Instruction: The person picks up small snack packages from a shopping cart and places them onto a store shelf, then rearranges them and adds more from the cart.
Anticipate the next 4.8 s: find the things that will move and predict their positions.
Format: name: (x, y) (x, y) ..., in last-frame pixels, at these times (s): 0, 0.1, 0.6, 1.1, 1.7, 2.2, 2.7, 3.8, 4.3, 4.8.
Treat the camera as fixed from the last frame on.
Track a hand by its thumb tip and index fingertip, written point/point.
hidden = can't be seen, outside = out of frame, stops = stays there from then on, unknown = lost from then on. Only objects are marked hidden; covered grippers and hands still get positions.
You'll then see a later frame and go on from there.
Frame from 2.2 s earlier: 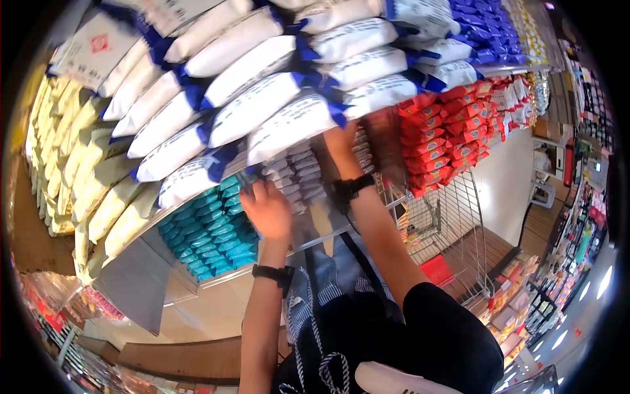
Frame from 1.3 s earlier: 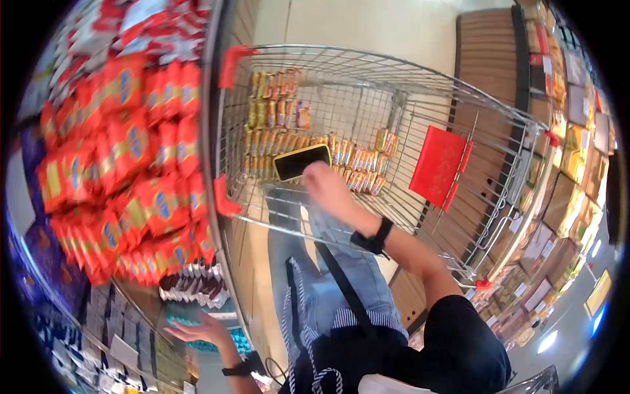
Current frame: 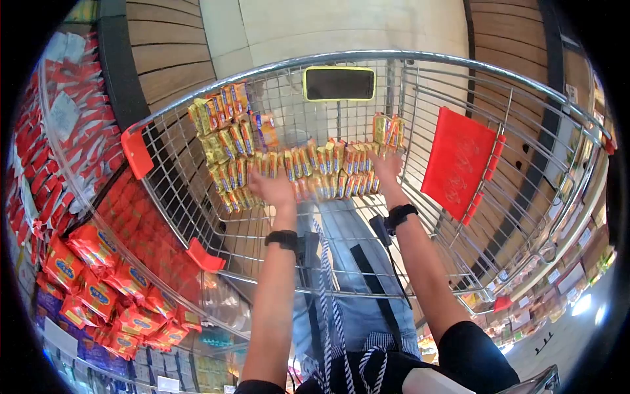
row of small orange snack packs: (325, 160) (325, 160) (325, 158) (327, 154) (329, 158) (327, 168) (326, 157) (326, 158) (324, 177) (264, 315)
left hand: (279, 169)/(252, 168) (279, 172)/(252, 171) (300, 165)/(269, 163) (318, 165)/(287, 145) (314, 166)/(287, 150) (310, 173)/(285, 164) (304, 151)/(270, 151) (306, 161)/(277, 162) (300, 184)/(257, 176) (235, 356)/(175, 357)
right hand: (369, 153)/(385, 150) (365, 152)/(386, 147) (353, 160)/(380, 145) (349, 158)/(374, 146) (347, 160)/(369, 148) (346, 169)/(367, 164) (343, 148)/(361, 154) (348, 152)/(371, 143) (354, 175)/(380, 153) (326, 283)/(357, 235)

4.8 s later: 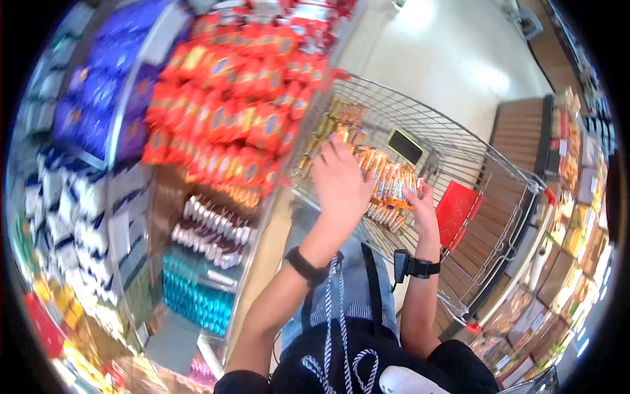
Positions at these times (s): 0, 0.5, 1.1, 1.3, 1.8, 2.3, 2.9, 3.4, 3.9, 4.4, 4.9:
row of small orange snack packs: (379, 174) (281, 244) (185, 283) (179, 283) (172, 284) (185, 268) (195, 237) (202, 221) (210, 207) (219, 207) (209, 225)
left hand: (367, 171)/(335, 137) (243, 265)/(185, 244) (159, 300)/(123, 292) (154, 301)/(121, 294) (150, 301)/(119, 297) (159, 280)/(129, 273) (167, 245)/(143, 238) (172, 233)/(159, 223) (174, 218)/(174, 202) (187, 214)/(184, 196) (183, 234)/(157, 217)
right hand: (403, 189)/(418, 181) (328, 239)/(355, 213) (217, 271)/(244, 239) (209, 271)/(234, 237) (198, 273)/(220, 240) (210, 257)/(221, 236) (215, 235)/(245, 213) (226, 220)/(258, 203) (238, 208)/(269, 198) (242, 210)/(266, 202) (237, 227)/(273, 202)

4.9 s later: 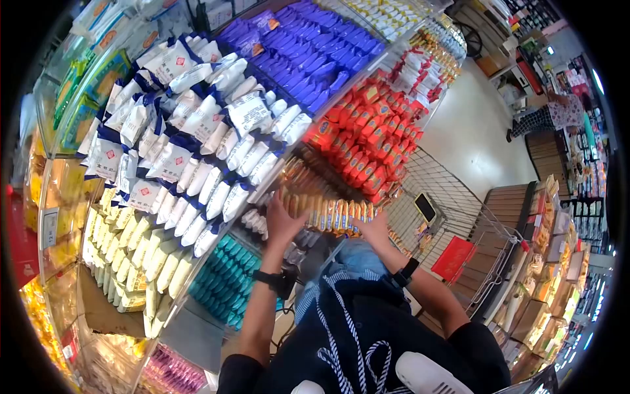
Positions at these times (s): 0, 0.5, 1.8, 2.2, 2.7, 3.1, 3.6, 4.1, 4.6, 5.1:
row of small orange snack packs: (329, 212) (384, 219) (456, 219) (431, 217) (415, 225) (414, 227) (415, 226) (414, 229) (423, 223) (445, 212)
left hand: (305, 211)/(279, 188) (348, 226)/(301, 196) (443, 219)/(433, 185) (427, 210)/(419, 189) (410, 217)/(404, 199) (412, 221)/(408, 208) (414, 222)/(410, 208) (414, 223)/(410, 209) (424, 217)/(421, 203) (441, 212)/(441, 189)
right hand: (350, 220)/(374, 210) (416, 235)/(457, 214) (463, 237)/(484, 229) (436, 233)/(444, 234) (417, 235)/(426, 240) (410, 238)/(420, 246) (413, 236)/(420, 243) (413, 238)/(419, 243) (422, 235)/(426, 238) (443, 227)/(452, 224)

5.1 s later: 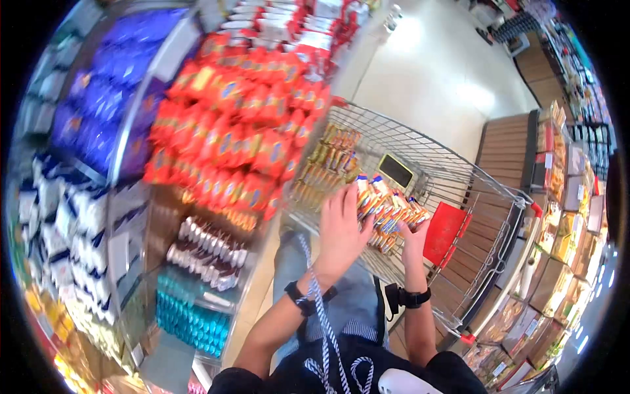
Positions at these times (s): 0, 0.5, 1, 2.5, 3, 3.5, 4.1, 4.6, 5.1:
row of small orange snack packs: (388, 205) (216, 308) (192, 262) (231, 207) (224, 211) (220, 207) (226, 207) (219, 208) (222, 209)
left hand: (369, 217)/(355, 184) (195, 327)/(162, 312) (168, 265)/(149, 249) (213, 199)/(198, 190) (214, 200)/(199, 190) (212, 200)/(200, 191) (209, 199)/(196, 189) (202, 199)/(198, 187) (202, 199)/(200, 193)
right hand: (397, 221)/(416, 209) (242, 304)/(263, 276) (207, 266)/(233, 251) (262, 228)/(266, 222) (246, 235)/(254, 228) (248, 227)/(250, 225) (261, 220)/(261, 219) (241, 225)/(247, 213) (191, 233)/(181, 208)

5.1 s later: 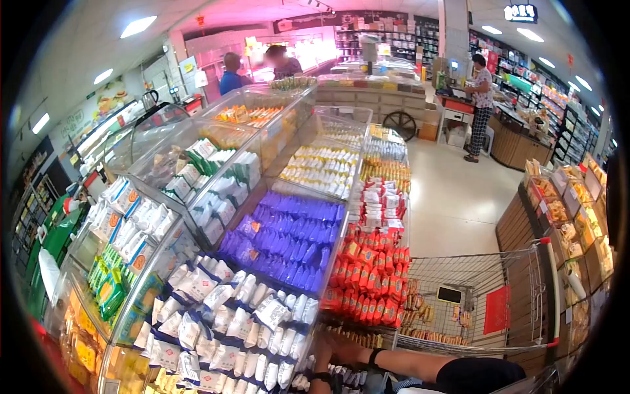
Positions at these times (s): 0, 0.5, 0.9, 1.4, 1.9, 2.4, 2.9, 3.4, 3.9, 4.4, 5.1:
row of small orange snack packs: (352, 337) (354, 340) (348, 338) (340, 340) (341, 339) (343, 337) (342, 335) (342, 335) (340, 342) stops
left hand: (329, 337)/(325, 334) (335, 335)/(329, 333) (337, 335)/(331, 328) (340, 355)/(342, 354) (353, 358)/(354, 357) (372, 346)/(367, 350) (371, 349)/(364, 351) (370, 347)/(362, 354) (340, 393)/(332, 391) outside outside
right hand: (331, 355)/(324, 337) (339, 356)/(333, 343) (333, 357)/(329, 340) (383, 348)/(384, 345) (377, 352)/(377, 345) (380, 343)/(380, 342) (378, 348)/(378, 342) (384, 350)/(382, 348) (344, 338)/(334, 339) (319, 330)/(324, 331) (323, 336)/(320, 331)

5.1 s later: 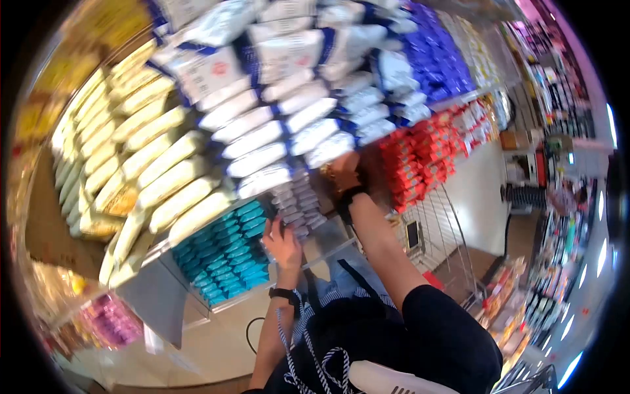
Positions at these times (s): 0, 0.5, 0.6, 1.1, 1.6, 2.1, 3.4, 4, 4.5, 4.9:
left hand: (289, 234)/(291, 226) (288, 236)/(296, 227) (288, 237)/(297, 227) (287, 234)/(294, 226) (288, 234)/(293, 226) (291, 233)/(294, 227) (281, 227)/(279, 227) (276, 224)/(269, 225) (273, 225)/(268, 224) (281, 223)/(275, 224)
right hand: (336, 151)/(338, 145) (335, 148)/(338, 141) (340, 146)/(344, 140) (336, 143)/(338, 140) (341, 146)/(341, 142) (347, 168)/(348, 158) (373, 270)/(382, 282) (375, 265)/(382, 272) stops

